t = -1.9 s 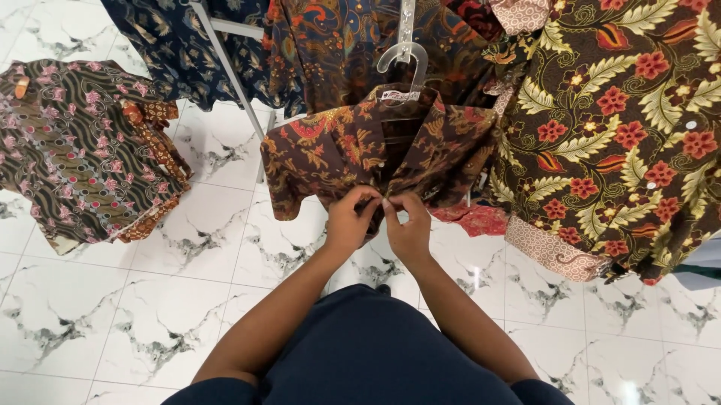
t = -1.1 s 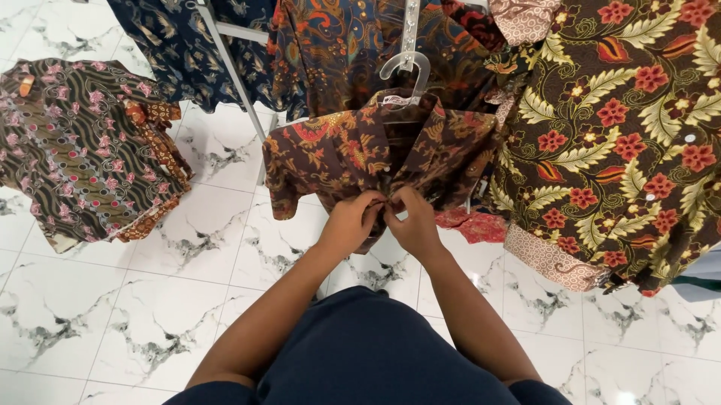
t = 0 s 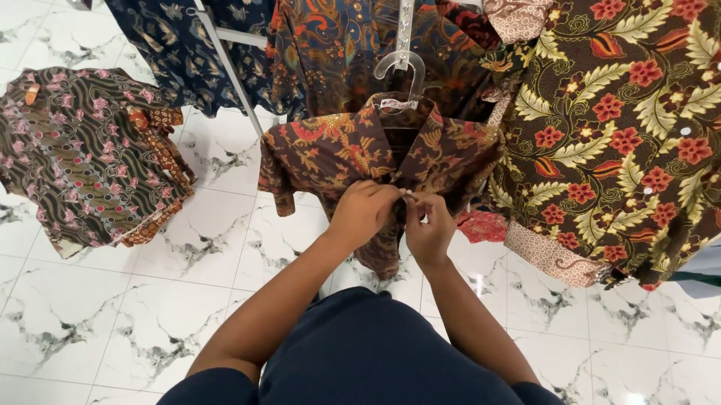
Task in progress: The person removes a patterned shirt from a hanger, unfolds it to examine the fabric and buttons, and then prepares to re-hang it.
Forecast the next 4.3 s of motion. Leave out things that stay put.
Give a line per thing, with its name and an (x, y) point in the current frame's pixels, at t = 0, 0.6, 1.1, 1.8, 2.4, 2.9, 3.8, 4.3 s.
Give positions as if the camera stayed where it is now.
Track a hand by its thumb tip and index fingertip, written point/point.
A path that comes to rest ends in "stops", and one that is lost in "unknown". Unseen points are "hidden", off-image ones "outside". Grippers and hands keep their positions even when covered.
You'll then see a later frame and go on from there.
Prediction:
brown batik shirt with gold and red motifs: (385, 174) (386, 174) (383, 172) (382, 170) (383, 170) (382, 171) (381, 164) (381, 160)
left hand: (390, 197)/(400, 193) (397, 199)/(401, 201) (395, 198)/(394, 204) (392, 195)/(391, 198) (397, 201)/(398, 204) (392, 181)/(391, 173) (382, 184)/(380, 179) (386, 179)/(382, 175)
right hand: (410, 197)/(417, 203) (415, 198)/(419, 205) (412, 199)/(413, 203) (408, 195)/(407, 208) (403, 196)/(413, 193) (393, 205)/(396, 204) (387, 176)/(402, 183) (430, 170)/(436, 172)

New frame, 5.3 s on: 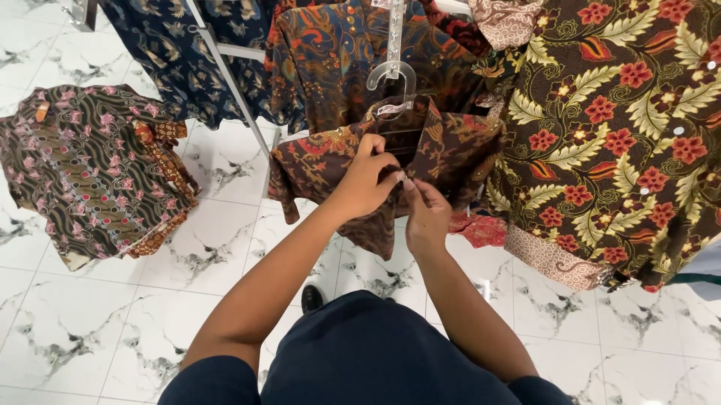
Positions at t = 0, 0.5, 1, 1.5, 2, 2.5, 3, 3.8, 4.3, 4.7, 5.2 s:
left hand: (399, 173)/(393, 175) (396, 171)/(391, 174) (402, 181)/(425, 160) (404, 177)/(405, 167) (409, 173)/(402, 169) (412, 171)/(408, 169) (404, 165)/(401, 166) (398, 173)/(400, 168) (359, 134)/(346, 109) (351, 125)/(345, 121) (318, 143)/(295, 134)
right hand: (406, 183)/(407, 180) (400, 187)/(409, 184) (400, 187)/(404, 184) (413, 182)/(411, 179) (421, 178)/(419, 178) (421, 174)/(419, 184) (422, 169)/(423, 164) (407, 180)/(410, 185) (396, 187)/(399, 191) (425, 140)/(440, 113) (448, 150)/(472, 152)

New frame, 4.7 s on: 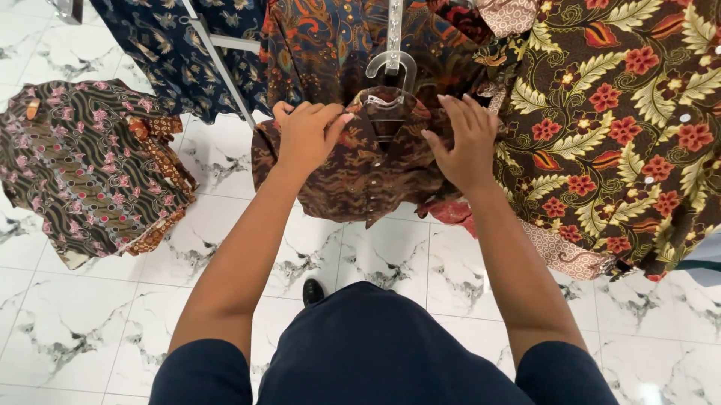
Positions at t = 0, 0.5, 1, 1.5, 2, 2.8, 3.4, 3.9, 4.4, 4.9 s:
left hand: (350, 115)/(344, 112) (316, 135)/(293, 127) (268, 140)/(251, 131) (255, 182)/(256, 182) (312, 218)/(301, 238) (293, 197)/(293, 222) (282, 194)/(285, 225) (288, 189)/(291, 215) (287, 204)/(294, 222) (284, 202)/(291, 228)
right hand: (426, 130)/(441, 102) (448, 140)/(473, 142) (479, 178)/(488, 191) (456, 262)/(456, 266) (325, 239)/(321, 238) (357, 225)/(345, 222) (362, 225)/(347, 229) (379, 205)/(379, 211) (381, 201)/(375, 206) (375, 199)/(372, 207)

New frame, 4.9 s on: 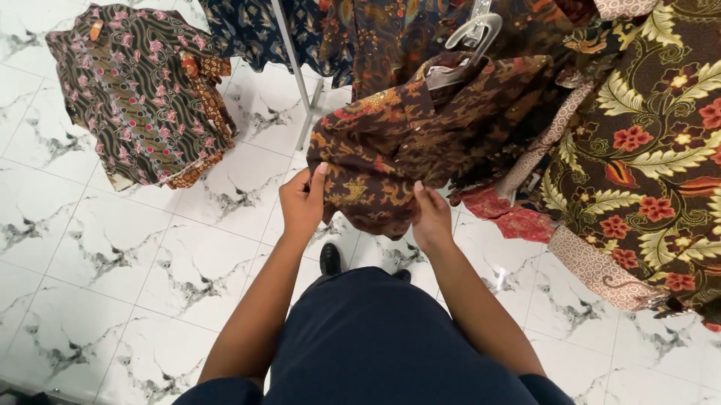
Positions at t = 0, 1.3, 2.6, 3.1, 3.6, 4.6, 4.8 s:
brown batik shirt with gold and red motifs: (424, 137) (413, 136) (411, 134) (410, 128) (397, 126) (440, 164) (444, 170)
left hand: (321, 168)/(323, 195) (323, 181)/(328, 195) (297, 171)/(298, 188) (245, 157)/(238, 153) (331, 185)/(332, 183) (439, 244)/(437, 248) (444, 261)/(439, 258)
right hand: (414, 182)/(409, 189) (407, 189)/(402, 185) (390, 192)/(391, 192) (539, 97)/(577, 71) (507, 161)/(517, 157) (499, 238)/(502, 251) (514, 237)/(523, 247)

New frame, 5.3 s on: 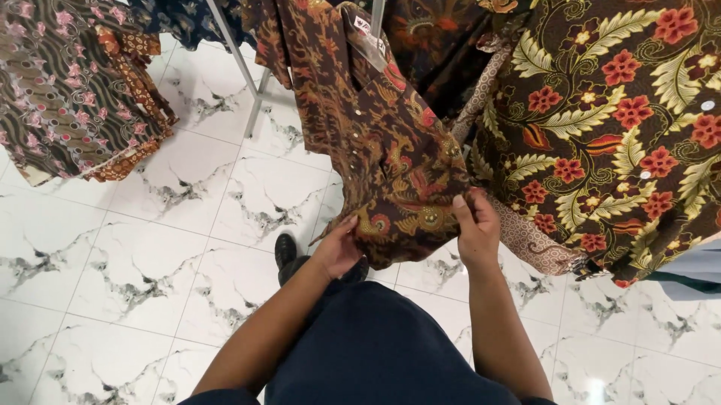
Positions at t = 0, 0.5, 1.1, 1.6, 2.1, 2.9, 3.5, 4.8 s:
brown batik shirt with gold and red motifs: (374, 137) (374, 126) (365, 130) (372, 125) (380, 126) (377, 127) (375, 122) (369, 146)
left hand: (354, 214)/(364, 213) (342, 190)/(338, 194) (347, 200)/(334, 187) (358, 205)/(340, 169) (362, 199)/(344, 166) (362, 209)/(343, 169) (356, 190)/(337, 158) (311, 199)/(317, 199)
right hand: (456, 194)/(453, 212) (456, 195)/(449, 209) (454, 202)/(449, 215) (443, 208)/(438, 222) (464, 204)/(452, 207) (454, 212)/(445, 224) (456, 202)/(455, 196) (419, 247)/(395, 245)

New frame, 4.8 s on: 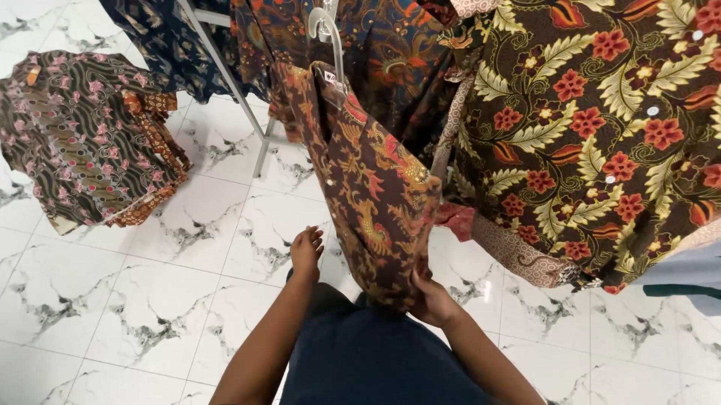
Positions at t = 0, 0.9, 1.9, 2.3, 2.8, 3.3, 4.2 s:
brown batik shirt with gold and red motifs: (360, 174) (362, 195) (338, 197) (326, 192) (330, 199) (334, 188) (337, 184)
left hand: (311, 228)/(317, 228) (244, 218)/(252, 215) (216, 228)/(220, 232) (180, 197)/(182, 222) (216, 234)/(212, 250) (195, 208)/(195, 232) (210, 230)/(220, 237)
right hand: (415, 267)/(393, 268) (490, 272)/(483, 269) (444, 276)/(436, 289) (462, 263)/(451, 268) (415, 281)/(414, 289) (469, 264)/(455, 275) (433, 283)/(424, 291)

